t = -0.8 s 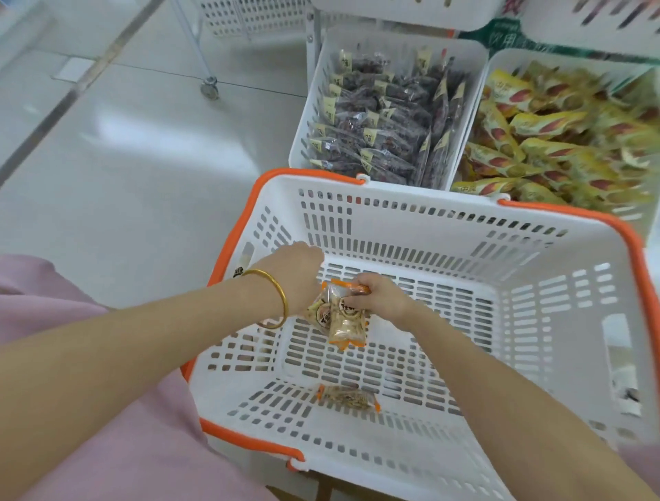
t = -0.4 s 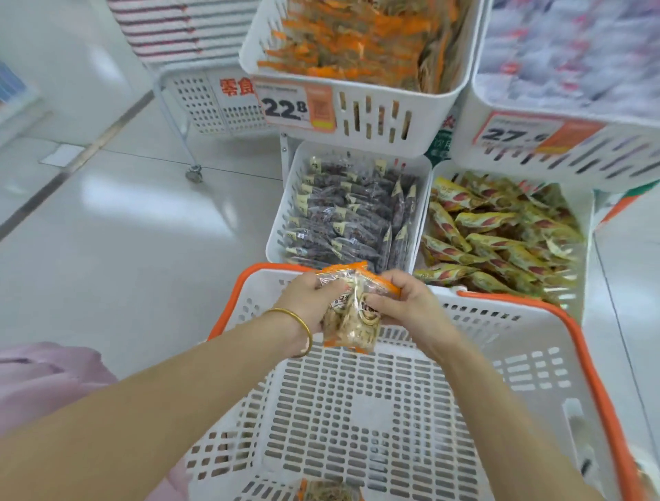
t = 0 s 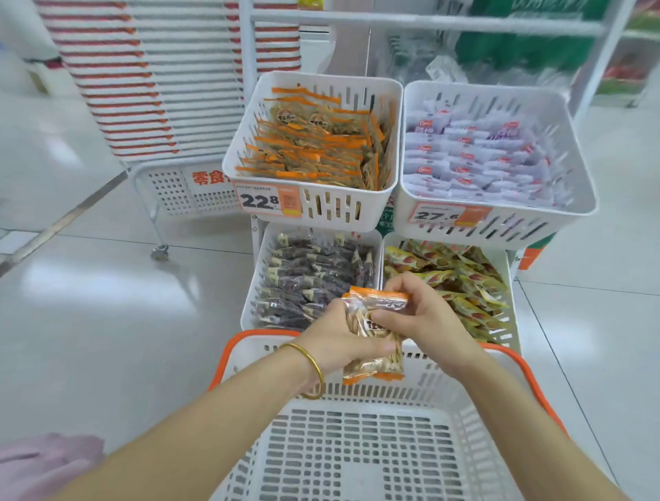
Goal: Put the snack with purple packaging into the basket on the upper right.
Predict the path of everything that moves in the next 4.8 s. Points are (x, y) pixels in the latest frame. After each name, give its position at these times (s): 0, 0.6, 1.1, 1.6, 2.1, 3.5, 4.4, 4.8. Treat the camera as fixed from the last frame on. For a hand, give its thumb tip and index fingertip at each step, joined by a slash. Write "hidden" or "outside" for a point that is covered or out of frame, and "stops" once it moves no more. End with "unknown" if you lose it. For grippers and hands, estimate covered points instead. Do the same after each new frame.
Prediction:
bunch of orange-edged clear snack packets: (373, 335) (335, 238) (372, 78) (360, 96) (353, 99) (346, 104) (345, 109) (351, 104)
left hand: (397, 345)/(373, 320) (351, 268)/(332, 226) (325, 128)/(321, 103) (333, 118)/(339, 116) (327, 107)/(336, 109) (335, 110)/(341, 111) stops
right hand: (371, 314)/(384, 301) (342, 236)/(340, 229) (381, 79)/(384, 71) (363, 95)/(367, 89) (369, 94)/(366, 91) (358, 111)/(361, 103) (354, 110)/(355, 107) (360, 108)/(371, 105)

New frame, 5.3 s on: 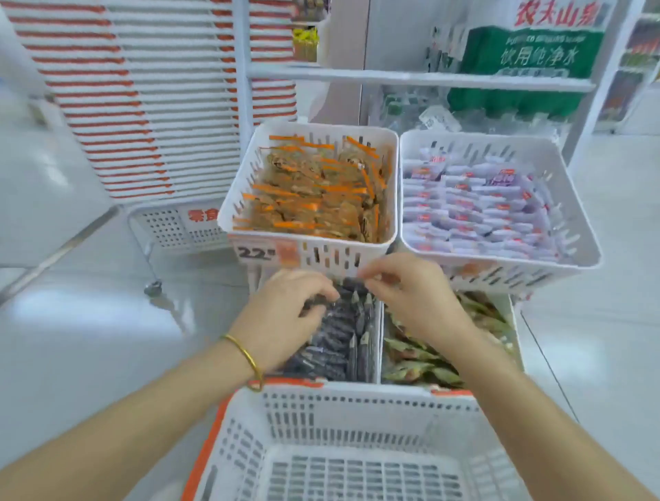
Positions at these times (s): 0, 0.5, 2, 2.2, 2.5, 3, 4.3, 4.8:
single orange-edged clear snack packet: hidden outside (334, 120) (326, 120) (315, 141) (315, 148) (335, 148) hidden
left hand: (318, 303)/(339, 296) outside (277, 166)/(281, 156) (291, 162)/(307, 151) (292, 157)/(305, 150) (298, 162)/(304, 160) (327, 156)/(332, 135) (343, 168)/(344, 140)
right hand: (368, 278)/(356, 270) outside (340, 120)/(343, 124) (332, 113)/(336, 116) (318, 134)/(323, 131) (315, 144)/(322, 139) (346, 141)/(342, 143) (365, 163)/(367, 153)

